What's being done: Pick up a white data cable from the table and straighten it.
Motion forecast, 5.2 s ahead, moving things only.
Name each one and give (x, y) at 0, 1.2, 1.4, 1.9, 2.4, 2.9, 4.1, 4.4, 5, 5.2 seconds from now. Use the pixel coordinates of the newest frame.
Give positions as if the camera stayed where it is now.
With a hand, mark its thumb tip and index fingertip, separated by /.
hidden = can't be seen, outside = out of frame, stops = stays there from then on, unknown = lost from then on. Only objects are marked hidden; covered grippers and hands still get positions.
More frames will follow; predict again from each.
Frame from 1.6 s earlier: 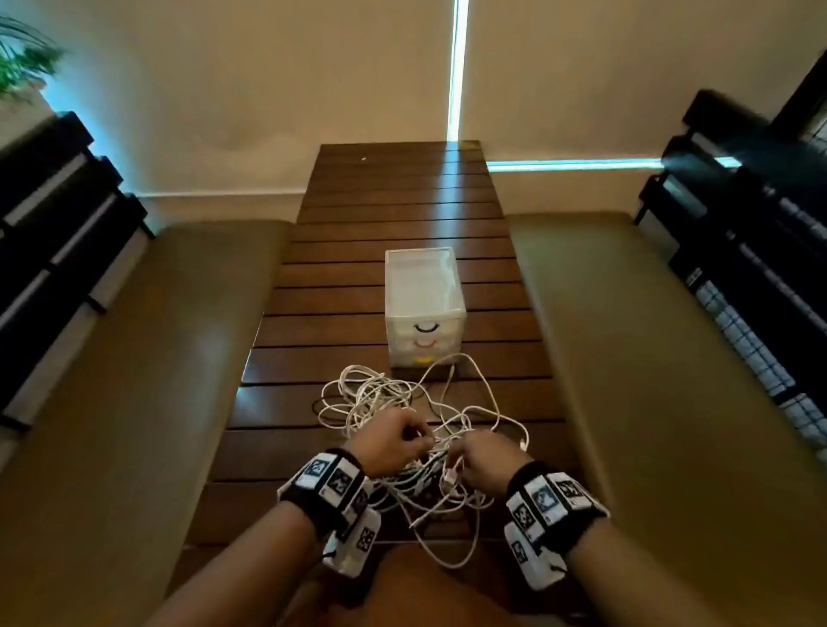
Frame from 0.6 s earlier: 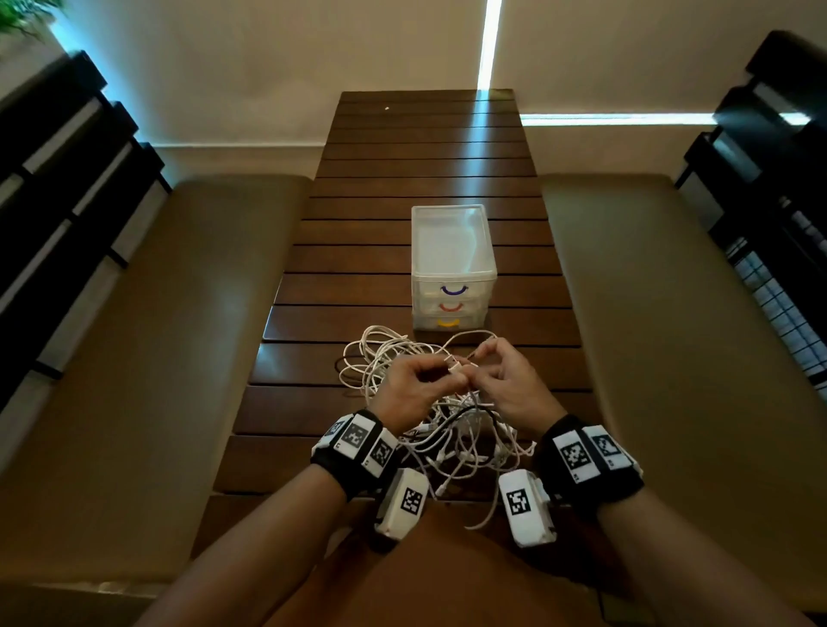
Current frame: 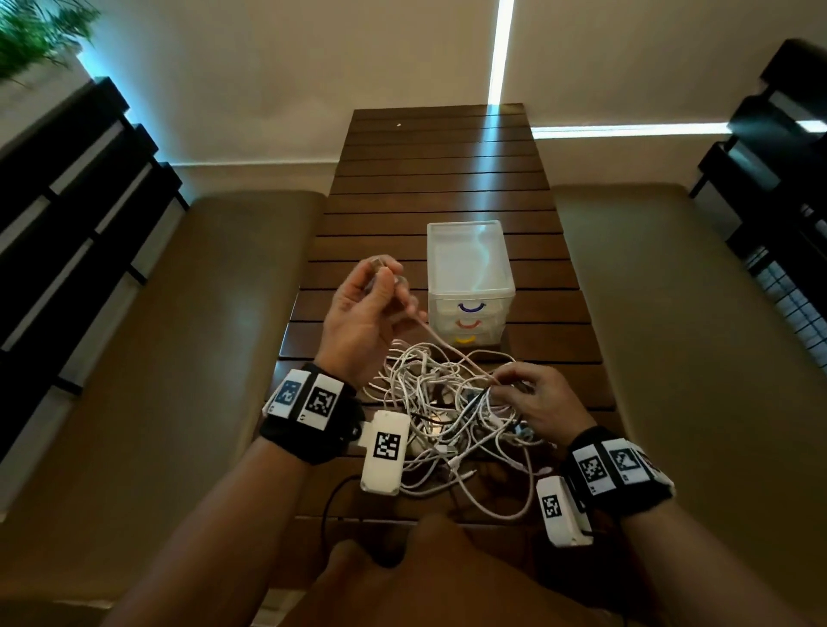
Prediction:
white data cable: (446, 345) (392, 290) (378, 286) (394, 326) (467, 371) (424, 269) (548, 228) (579, 232) (557, 283) (555, 256)
tangle of white cables: (446, 414) (453, 390) (468, 386) (440, 396) (447, 408) (434, 396) (446, 398) (428, 389) (429, 390) (438, 388)
left hand: (391, 273)/(403, 272) (356, 257)/(371, 263) (321, 240)/(340, 248) (412, 277)/(427, 282) (462, 361)/(458, 368) (386, 313)/(398, 325) (463, 353)/(462, 347) (443, 328)/(446, 326) (428, 305)/(430, 318) (433, 305)/(438, 324)
right hand: (490, 393)/(487, 387) (512, 360)/(507, 358) (532, 383)/(531, 383) (440, 389)/(437, 390) (452, 344)/(438, 334) (488, 399)/(489, 397) (462, 298)/(460, 307) (443, 319)/(453, 304) (473, 332)/(457, 319) (485, 317)/(480, 318)

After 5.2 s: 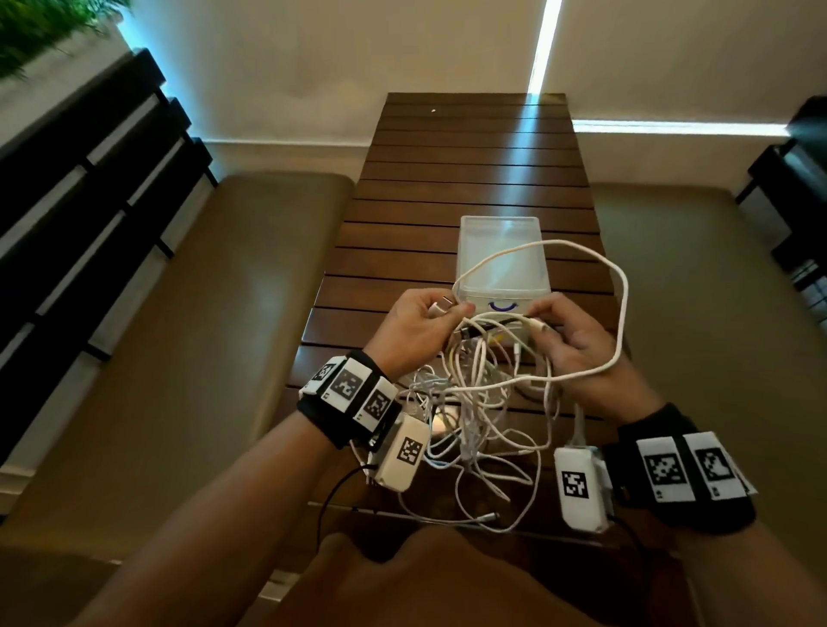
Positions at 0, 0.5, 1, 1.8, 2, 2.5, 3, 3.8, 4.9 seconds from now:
white data cable: (607, 262) (611, 338) (644, 320) (438, 285) (451, 279) (593, 271) (459, 328) (617, 392) (707, 511)
tangle of white cables: (476, 394) (479, 396) (479, 421) (484, 411) (472, 411) stops
left hand: (470, 304)/(473, 324) (487, 317)/(490, 333) (505, 318)/(502, 330) (394, 236)/(394, 262) (452, 252)/(451, 272) (486, 362)/(488, 384) (481, 337)/(484, 347) (475, 356)/(486, 363) (649, 278)/(647, 290)
right hand: (525, 321)/(519, 322) (497, 343)/(487, 331) (494, 359)/(488, 362) (556, 397)/(572, 416) (529, 351)/(524, 306) (637, 206)/(617, 215) (512, 310)/(490, 250) (647, 385)/(642, 397) (762, 618)/(747, 615)

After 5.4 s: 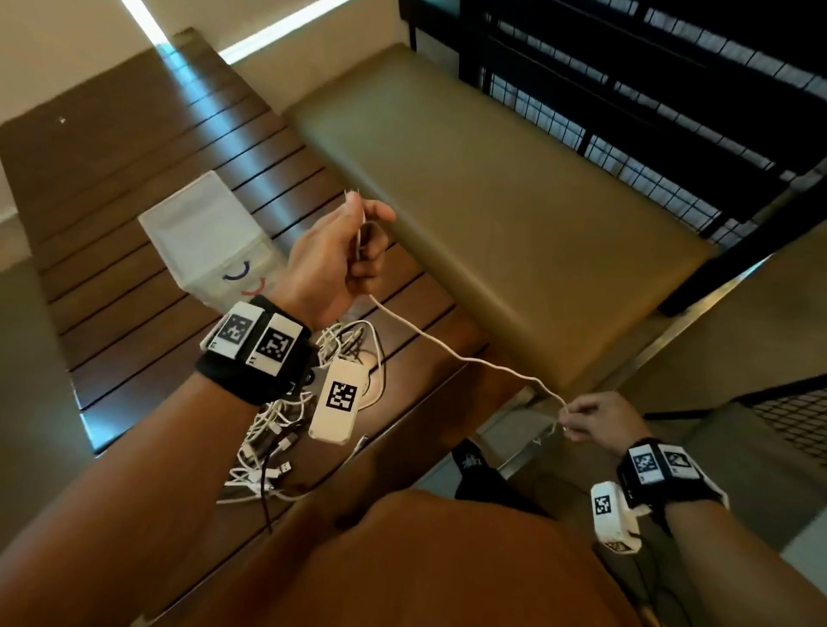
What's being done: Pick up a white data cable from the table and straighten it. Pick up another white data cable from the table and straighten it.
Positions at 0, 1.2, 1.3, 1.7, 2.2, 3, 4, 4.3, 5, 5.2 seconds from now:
white data cable: (472, 359) (283, 433) (278, 426) (316, 430) (336, 455) (335, 451) (336, 446) (313, 440) (296, 429) (278, 425)
white data cable: hidden hidden hidden hidden hidden hidden (252, 279) (244, 320) (201, 327) (208, 321)
tangle of white cables: (317, 388) (317, 388) (317, 388) (317, 388) (311, 386) (285, 391) (151, 404) stops
left hand: (354, 193)/(388, 220) (59, 350)/(91, 349) (30, 367)/(64, 364) (159, 377)/(168, 379) (275, 420)/(266, 424) (247, 391)/(252, 411) (225, 391)/(227, 399) (193, 370)/(175, 343) (173, 307)/(199, 315) (104, 283)/(130, 290)
right hand: (563, 423)/(562, 424) (243, 414)/(260, 430) (259, 408)/(278, 427) (224, 337)/(218, 348) (342, 370)/(335, 355) (304, 381)/(317, 376) (238, 259)/(220, 277) (246, 316)/(223, 327) (209, 323)/(217, 341) (246, 337)/(246, 342)

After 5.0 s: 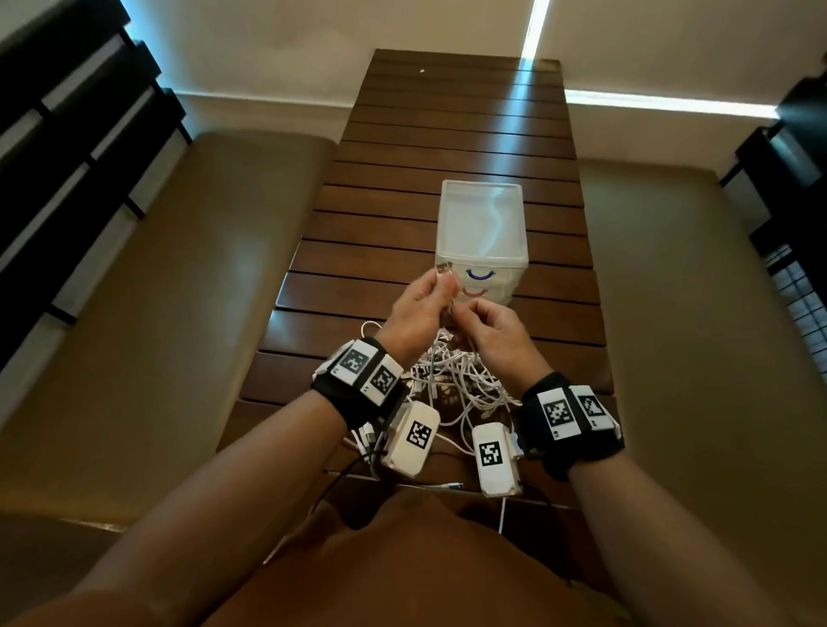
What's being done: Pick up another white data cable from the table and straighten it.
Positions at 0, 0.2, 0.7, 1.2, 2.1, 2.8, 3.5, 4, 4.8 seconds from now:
white data cable: (452, 443) (450, 432) (415, 405) (452, 445) (458, 447) (442, 430) (444, 437) (466, 451) (455, 464)
white data cable: (450, 304) (459, 305) (423, 284) (514, 270) (545, 247) (447, 194) (468, 175) (453, 320) (579, 321)
left hand: (448, 276)/(461, 297) (433, 229)/(447, 248) (420, 147)/(416, 159) (482, 290)/(495, 269) (495, 318)/(497, 305) (427, 208)/(430, 217) (444, 191)/(452, 174) (483, 302)/(487, 306) (485, 288)/(498, 293)
right hand: (454, 305)/(446, 321) (461, 332)/(461, 338) (475, 350)/(478, 346) (487, 265)/(487, 249) (520, 216)/(531, 208) (480, 319)/(475, 319) (467, 264)/(456, 278) (496, 247)/(505, 216) (505, 318)/(488, 305)

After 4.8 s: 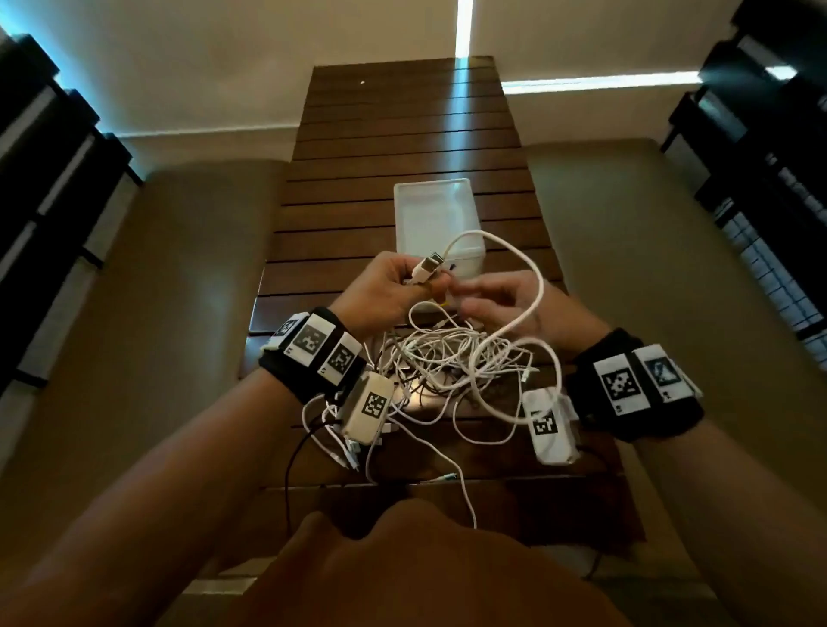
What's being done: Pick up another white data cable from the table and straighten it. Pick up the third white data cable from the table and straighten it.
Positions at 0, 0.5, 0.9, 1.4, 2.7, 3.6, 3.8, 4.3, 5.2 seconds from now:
white data cable: (439, 452) (504, 495) (621, 487) (626, 489) (620, 472) (448, 437) (442, 428) (457, 418) (453, 417)
white data cable: (532, 297) (586, 558) (631, 495) (647, 490) (628, 479) (457, 445) (455, 435) (475, 424) (473, 415)
tangle of white cables: (442, 362) (442, 362) (442, 362) (442, 362) (442, 362) (442, 362) (442, 362) (456, 347) (439, 361)
left hand: (442, 280)/(455, 283) (609, 349)/(619, 377) (713, 410)/(705, 429) (689, 344)/(674, 372) (687, 345)/(697, 385) (415, 247)/(432, 272) (407, 287)/(411, 293) (437, 315)/(437, 311) (411, 306)/(419, 279)
right hand: (464, 305)/(447, 296) (659, 565)/(655, 556) (557, 479)/(554, 459) (597, 616)/(612, 623) (694, 350)/(693, 313) (509, 330)/(510, 341) (493, 339)/(493, 340) (501, 334)/(495, 341) (465, 278)/(451, 272)

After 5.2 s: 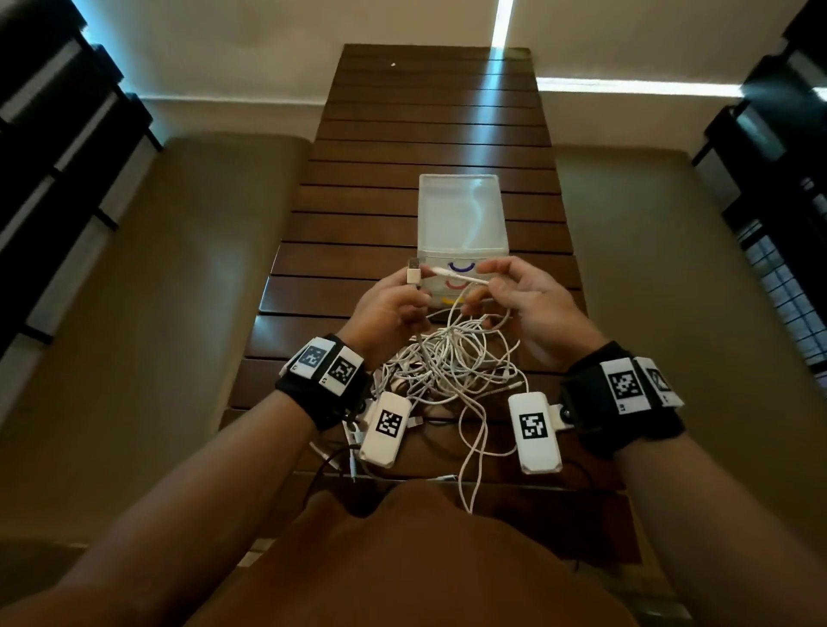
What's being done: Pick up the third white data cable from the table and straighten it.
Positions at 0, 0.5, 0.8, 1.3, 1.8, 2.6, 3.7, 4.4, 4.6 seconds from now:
white data cable: (463, 420) (466, 429) (455, 423) (449, 442) (427, 430) (446, 446) (511, 495) (656, 557) (659, 572)
white data cable: (483, 420) (479, 429) (469, 423) (456, 443) (443, 431) (458, 440) (529, 489) (654, 559) (657, 574)
white data cable: hidden hidden hidden hidden (450, 288) (519, 364) (586, 514) (660, 559) (663, 574)
left hand: (430, 302)/(441, 276) (429, 258)/(437, 278) (418, 232)/(428, 245) (420, 264)/(422, 265) (462, 272)/(462, 288) (467, 333)/(473, 336) (583, 339)/(578, 365) (768, 490)/(763, 534) (813, 565)/outside
right hand: (489, 280)/(476, 271) (449, 306)/(438, 303) (443, 320)/(444, 324) (466, 308)/(456, 310) (457, 270)/(472, 227) (489, 299)/(471, 300) (646, 501)/(640, 501) (631, 548)/(634, 587) (627, 558)/(631, 598)

